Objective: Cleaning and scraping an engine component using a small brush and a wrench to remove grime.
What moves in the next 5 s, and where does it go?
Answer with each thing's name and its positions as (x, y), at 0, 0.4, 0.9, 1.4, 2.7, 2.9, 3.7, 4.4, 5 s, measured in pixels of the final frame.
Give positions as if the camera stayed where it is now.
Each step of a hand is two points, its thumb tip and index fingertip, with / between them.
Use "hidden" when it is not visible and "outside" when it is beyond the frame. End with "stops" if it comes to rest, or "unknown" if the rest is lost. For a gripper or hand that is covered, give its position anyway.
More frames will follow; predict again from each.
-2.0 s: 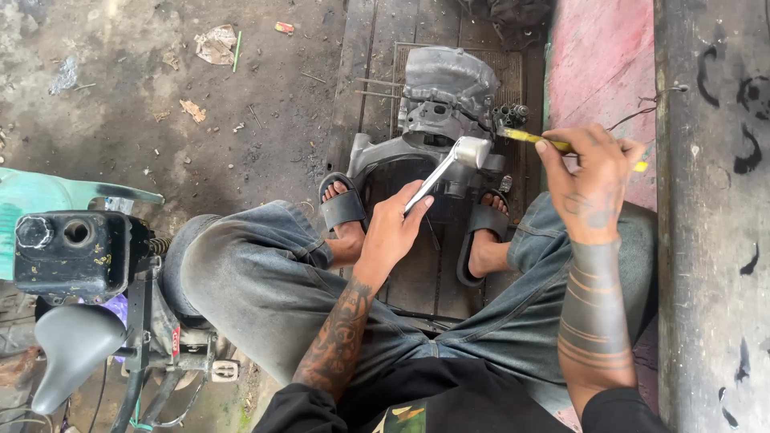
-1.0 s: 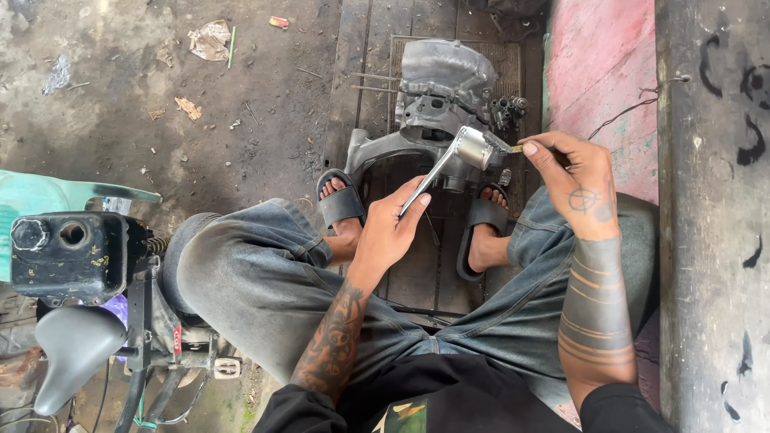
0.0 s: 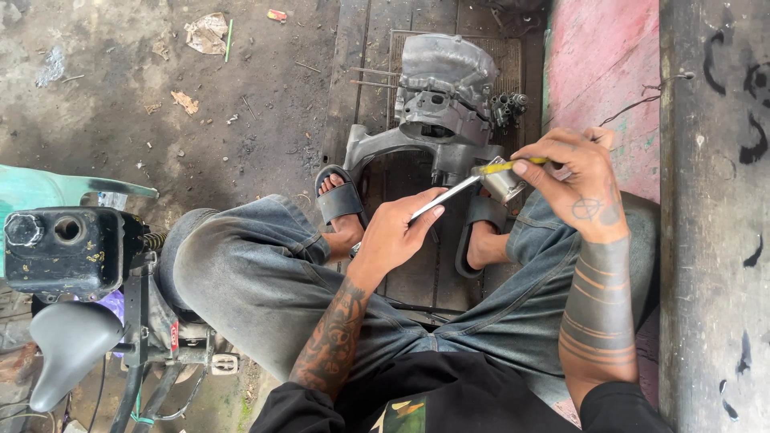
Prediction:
silver socket wrench: (443, 198) (445, 195) (446, 193) (445, 193) (445, 193) (449, 193) (440, 200) (439, 189) (405, 163)
small yellow brush: (541, 159) (547, 158) (549, 152) (546, 154) (543, 158) (547, 155) (537, 166) (534, 157) (450, 162)
left hand: (440, 210)/(447, 194) (438, 209)/(444, 191) (439, 208)/(444, 189) (437, 207)/(444, 188) (438, 208)/(445, 189) (438, 210)/(447, 191) (438, 212)/(445, 194) (434, 202)/(439, 183) (398, 181)/(414, 168)
right hand: (513, 164)/(513, 162) (511, 159)/(514, 159) (517, 149)/(519, 152) (511, 152)/(511, 148) (510, 153)/(513, 151) (513, 150)/(513, 147) (513, 171)/(512, 167) (495, 151)/(499, 152) (458, 169)/(450, 144)

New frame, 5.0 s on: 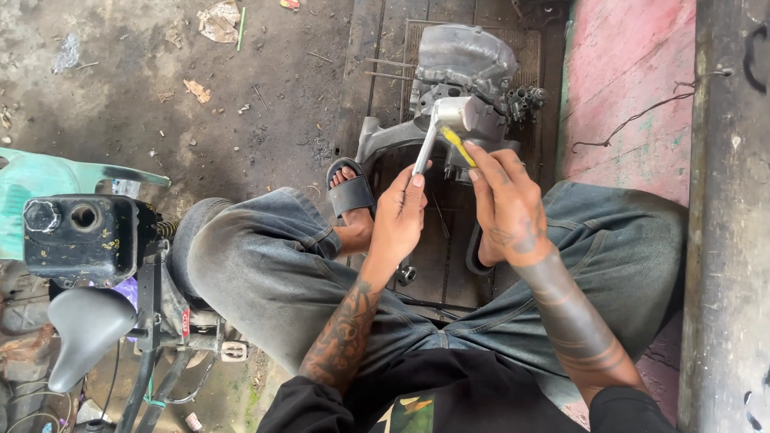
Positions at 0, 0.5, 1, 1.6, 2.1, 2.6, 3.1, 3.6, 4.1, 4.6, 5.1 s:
silver socket wrench: (422, 159) (408, 155) (402, 150) (412, 152) (415, 155) (435, 161) (428, 161) (430, 162) (421, 159) (415, 158) (414, 158)
small yellow brush: (469, 160) (453, 162) (444, 168) (447, 167) (441, 169) (457, 156) (450, 154) (454, 153) (443, 148) stops
left hand: (415, 177)/(431, 165) (409, 172)/(416, 158) (405, 172)/(405, 155) (411, 172)/(419, 160) (417, 174)/(423, 163) (433, 181)/(442, 172) (428, 179)/(436, 172) (426, 180)/(435, 172) (421, 178)/(426, 168) (416, 175)/(423, 162) (418, 175)/(416, 160)
right hand: (478, 167)/(470, 142) (458, 168)/(449, 145) (445, 176)/(438, 151) (450, 174)/(444, 148) (446, 177)/(435, 154) (459, 162)/(453, 135) (454, 166)/(448, 139) (458, 167)/(451, 140) (448, 167)/(441, 142) stops

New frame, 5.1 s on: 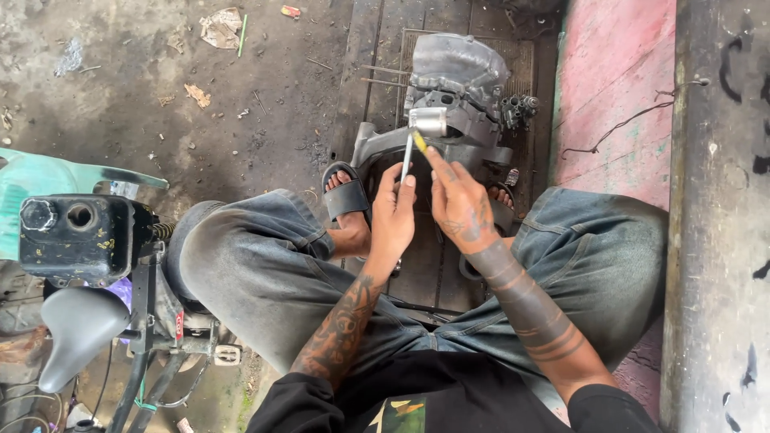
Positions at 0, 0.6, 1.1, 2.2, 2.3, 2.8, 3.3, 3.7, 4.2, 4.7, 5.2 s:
silver socket wrench: (405, 162) (399, 159) (389, 156) (407, 161) (390, 155) (409, 162) (408, 163) (418, 166) (418, 168) (413, 165) (417, 172)
small yellow brush: (427, 154) (426, 159) (425, 159) (437, 162) (430, 165) (436, 161) (437, 163) (442, 155) (440, 157) (439, 165) (439, 168)
left hand: (408, 179)/(408, 164) (403, 178)/(401, 162) (392, 177)/(394, 160) (410, 181)/(411, 161) (391, 174)/(395, 157) (415, 182)/(413, 163) (412, 181)/(415, 164) (422, 184)/(421, 167) (421, 187)/(423, 171) stops

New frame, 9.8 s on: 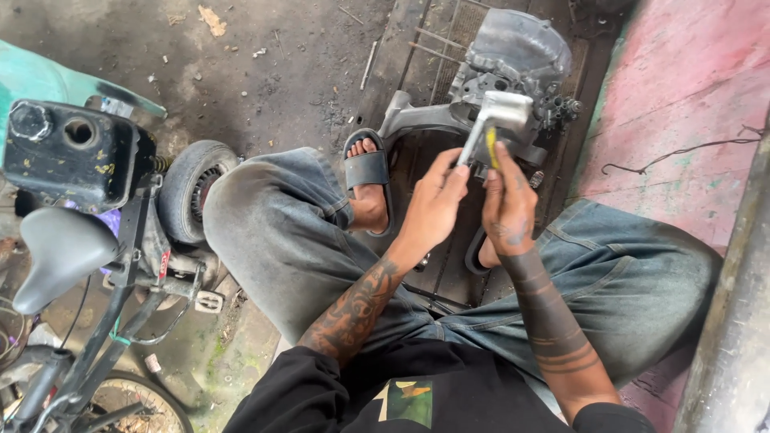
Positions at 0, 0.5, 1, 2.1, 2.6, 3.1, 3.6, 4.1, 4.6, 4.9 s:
silver socket wrench: (464, 154) (469, 155) (462, 149) (469, 153) (478, 160) (476, 161) (478, 159) (480, 160) (463, 152) (473, 160)
small yellow brush: (494, 162) (507, 158) (491, 160) (564, 144) (517, 168) (509, 169) (508, 167) (512, 165) (502, 166) (509, 173)
left hand: (462, 169)/(471, 157) (464, 170)/(468, 155) (460, 168)/(461, 148) (459, 174)/(474, 156) (474, 181)/(478, 160) (476, 183)/(476, 159) (474, 182)/(477, 160) (477, 182)/(481, 160) (458, 173)/(468, 151) (468, 180)/(477, 159)
right hand: (493, 171)/(497, 143) (505, 169)/(512, 138) (491, 170)/(495, 142) (567, 145)/(571, 131) (516, 173)/(523, 151) (507, 176)/(512, 155) (506, 173)/(511, 152) (511, 171)/(515, 149) (500, 169)/(505, 149) (505, 179)/(514, 159)

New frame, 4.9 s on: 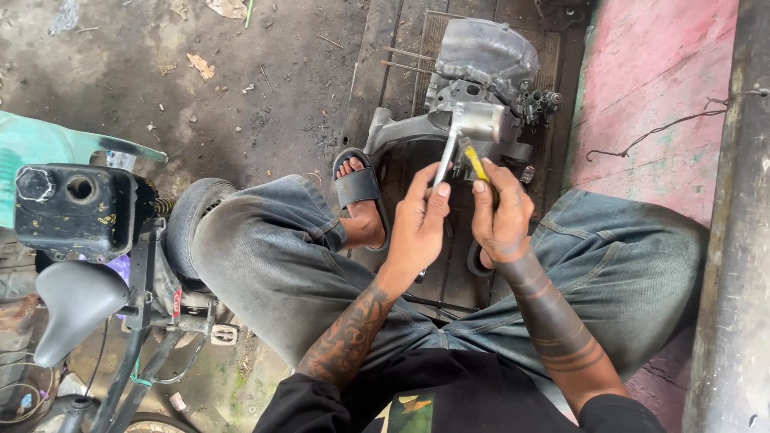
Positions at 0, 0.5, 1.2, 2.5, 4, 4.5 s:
silver socket wrench: (443, 166) (454, 171) (432, 161) (414, 149) (452, 183) (460, 174)
small yellow brush: (482, 174) (489, 172) (477, 172) (546, 143) (576, 137) (612, 131)
left hand: (441, 187)/(448, 164) (452, 190)/(457, 167) (430, 181)/(434, 158) (411, 166)/(421, 143) (451, 195)/(459, 167) (462, 182)/(469, 162)
right hand: (479, 180)/(485, 160) (485, 175)/(491, 155) (475, 174)/(478, 155) (530, 142)/(526, 128) (515, 154)/(543, 158) (544, 135)/(578, 152)

